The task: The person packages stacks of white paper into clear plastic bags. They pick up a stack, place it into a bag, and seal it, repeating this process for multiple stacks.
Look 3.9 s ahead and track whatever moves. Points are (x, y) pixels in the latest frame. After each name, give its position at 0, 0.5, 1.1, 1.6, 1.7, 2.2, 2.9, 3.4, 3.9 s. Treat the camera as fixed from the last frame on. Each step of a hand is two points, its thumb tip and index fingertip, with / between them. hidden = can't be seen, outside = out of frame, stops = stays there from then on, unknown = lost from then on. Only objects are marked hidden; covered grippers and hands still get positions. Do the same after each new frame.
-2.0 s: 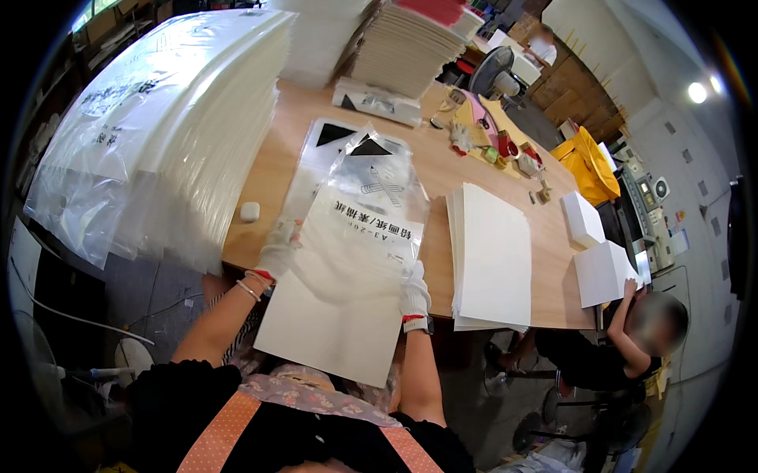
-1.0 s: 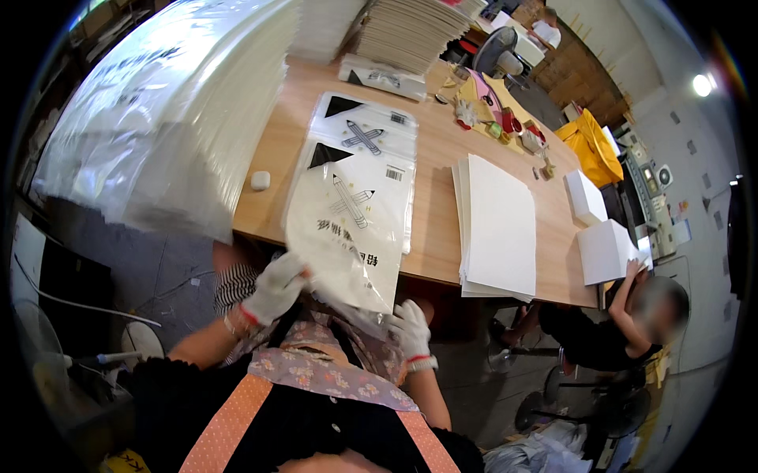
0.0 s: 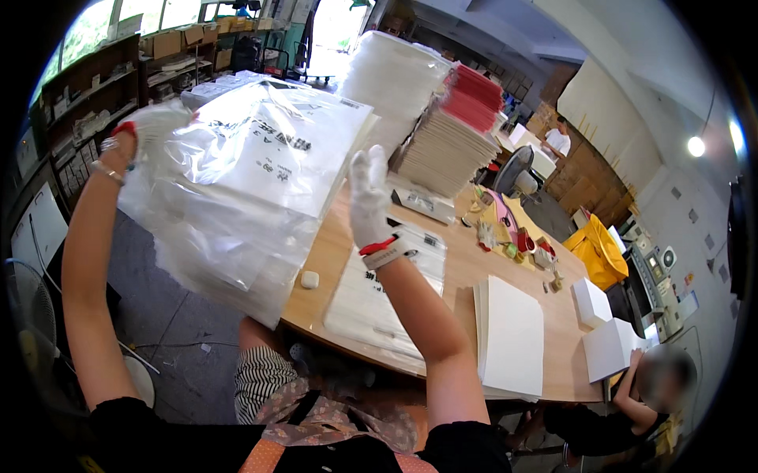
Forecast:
clear printed plastic bag: (381, 290) (381, 290) (381, 290) (391, 287) (390, 285) (389, 279) (398, 284) (390, 289) (390, 289)
stack of white paper: (513, 336) (513, 336) (513, 336) (513, 336) (513, 336) (513, 336) (517, 343) (514, 341) (464, 376)
left hand: (187, 131)/(179, 123) (204, 231)/(192, 201) (387, 329)/(382, 327) (391, 317)/(385, 320) (390, 306)/(387, 305) (430, 271)/(431, 263) (414, 324)/(428, 304) (461, 380)/(463, 385) (424, 408)/(431, 384)
right hand: (358, 162)/(365, 153) (272, 351)/(269, 328) (365, 417)/(362, 412) (394, 320)/(386, 319) (400, 314)/(393, 315) (405, 299)/(411, 287) (485, 381)/(506, 366) (475, 382)/(484, 373) (457, 406)/(452, 395)

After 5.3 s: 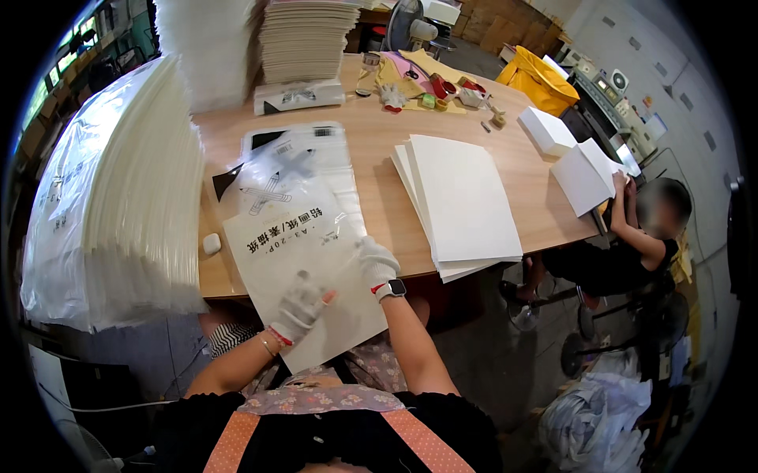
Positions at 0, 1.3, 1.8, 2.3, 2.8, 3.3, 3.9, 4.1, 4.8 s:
clear printed plastic bag: (288, 219) (299, 254) (65, 150) (65, 184) stops
stack of white paper: (304, 272) (298, 255) (64, 145) (67, 181) stops
clear printed plastic bag: (326, 160) (326, 160) (326, 160) (326, 160) (326, 160) (297, 200) (294, 196) (290, 202) (289, 207)
left hand: (305, 292)/(318, 282) (272, 317)/(272, 313) unknown
right hand: (361, 248)/(370, 244) (352, 322)/(346, 319) (120, 238)/(118, 236) (273, 335)/(270, 334) (327, 340)/(323, 339) (303, 249)/(298, 250) (288, 222)/(291, 205) (290, 242)/(290, 226) (451, 233)/(457, 223)

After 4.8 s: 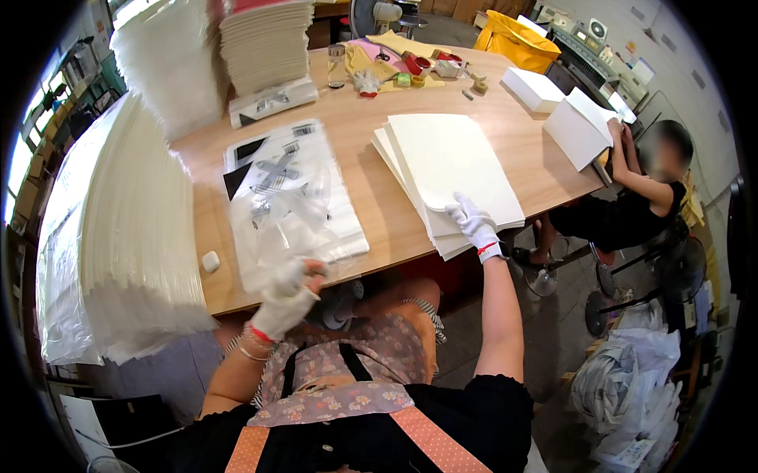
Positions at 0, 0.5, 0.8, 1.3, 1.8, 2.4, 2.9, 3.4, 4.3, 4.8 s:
clear printed plastic bag: (282, 207) (282, 207) (282, 207) (282, 207) (319, 207) (323, 230) (326, 278) (328, 250) (66, 221) (66, 221)
stack of white paper: (455, 173) (414, 233) (391, 251) (435, 212) (338, 240) (322, 285) (314, 277) (320, 255) (67, 218) (67, 218)
left hand: (320, 280)/(323, 269) (376, 273)/(387, 269) (375, 314)/(366, 291) (291, 198)/(297, 184) (382, 268)/(385, 255) (268, 301)/(264, 297) (286, 368)/(279, 363) (301, 318)/(294, 313) (211, 339)/(214, 337) (306, 244)/(303, 244)
right hand: (449, 210)/(455, 198) (450, 265)/(450, 265) (407, 292)/(406, 279) (426, 290)/(432, 275) (380, 261)/(387, 247) (375, 276)/(384, 265) (395, 339)/(401, 342) (364, 331)/(361, 317) (271, 341)/(270, 340) (346, 325)/(343, 324)

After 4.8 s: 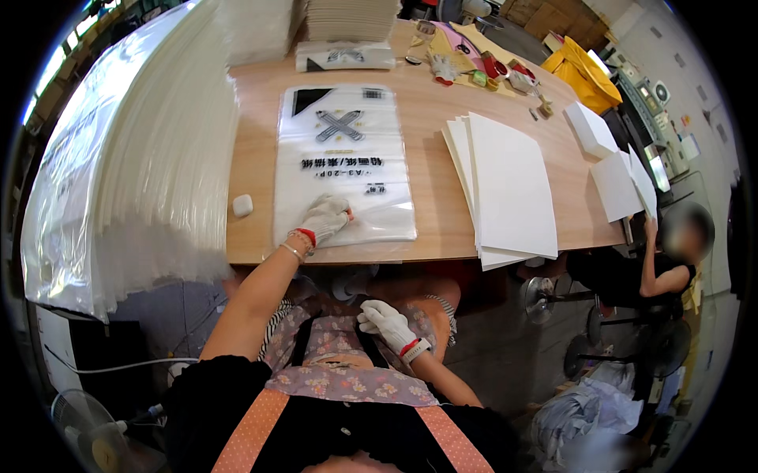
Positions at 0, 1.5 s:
left hand: (350, 215)/(346, 213) (348, 138)/(347, 126)
right hand: (368, 307)/(363, 304) (337, 222)/(337, 207)

